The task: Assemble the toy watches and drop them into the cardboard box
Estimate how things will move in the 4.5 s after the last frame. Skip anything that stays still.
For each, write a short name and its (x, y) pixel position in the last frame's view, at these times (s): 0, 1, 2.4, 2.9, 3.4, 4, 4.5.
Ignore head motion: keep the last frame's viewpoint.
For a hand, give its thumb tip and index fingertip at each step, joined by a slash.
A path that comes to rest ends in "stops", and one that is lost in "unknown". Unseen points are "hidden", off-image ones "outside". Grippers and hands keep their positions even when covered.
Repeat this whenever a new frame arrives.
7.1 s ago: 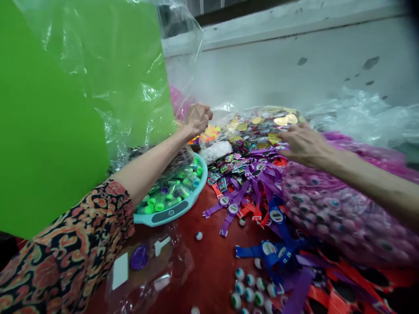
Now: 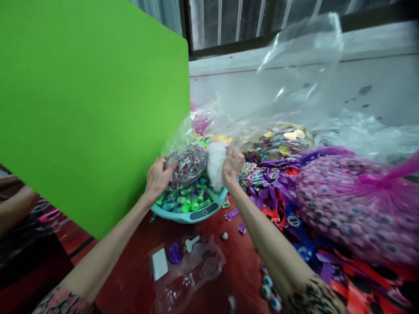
clear bag of white pieces: (217, 165) (216, 152) (204, 159) (218, 175) (197, 182) (201, 181) (204, 180)
clear bag of dark red and silver pieces: (187, 166) (171, 160) stops
left hand: (176, 162)/(172, 159) (211, 153)/(206, 157) (213, 113)/(215, 107) (224, 167)/(238, 149) (213, 159)/(211, 158) (213, 162)/(213, 159) (217, 159)/(214, 157)
right hand: (224, 146)/(223, 146) (203, 169)/(206, 156) (203, 130)/(206, 131) (183, 159)/(178, 154) (213, 166)/(206, 170) (248, 160)/(251, 156) (241, 187)/(244, 177)

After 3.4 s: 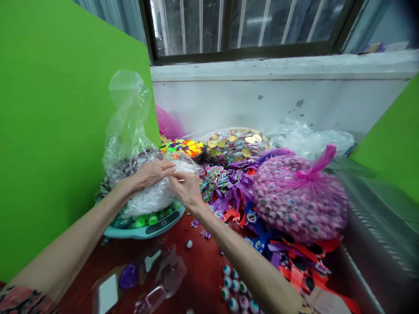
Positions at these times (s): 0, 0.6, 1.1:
clear bag of white pieces: (156, 194) (162, 192) (164, 190)
bunch of small colourful packets: (216, 181) (216, 181) (206, 182)
right hand: (172, 175)/(166, 180) (214, 165)/(218, 161) (208, 193)/(212, 182)

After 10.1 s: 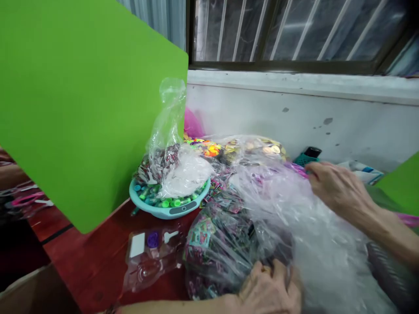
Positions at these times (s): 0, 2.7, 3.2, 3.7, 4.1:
large clear bag of colourful packets: (236, 244) (233, 221) (240, 264) (237, 266) (232, 263)
bunch of small colourful packets: (221, 178) (221, 178) (244, 212) (245, 210) (250, 221)
left hand: (297, 303)/(296, 267) (241, 150)/(247, 149) (236, 185)/(244, 195) (237, 194)/(240, 205) (249, 220)/(256, 223)
right hand: (301, 180)/(296, 184) (241, 155)/(239, 158) (248, 215)/(245, 214) (267, 218)/(268, 219) (247, 202)/(245, 204)

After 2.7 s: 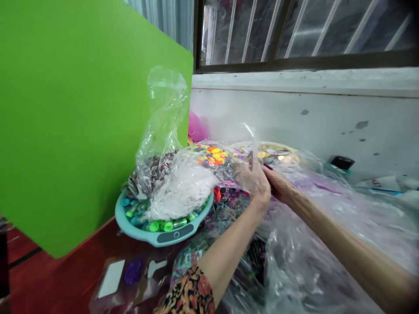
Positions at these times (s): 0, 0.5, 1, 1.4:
large clear bag of colourful packets: (242, 257) outside outside outside
bunch of small colourful packets: (230, 201) (260, 256) (262, 250) (268, 266)
left hand: (254, 160)/(261, 158) (248, 209)/(259, 224) (249, 223)/(254, 240) (267, 264)/(278, 271)
right hand: (254, 166)/(250, 170) (265, 259)/(260, 252) (293, 260)/(293, 261) (261, 229)/(259, 232)

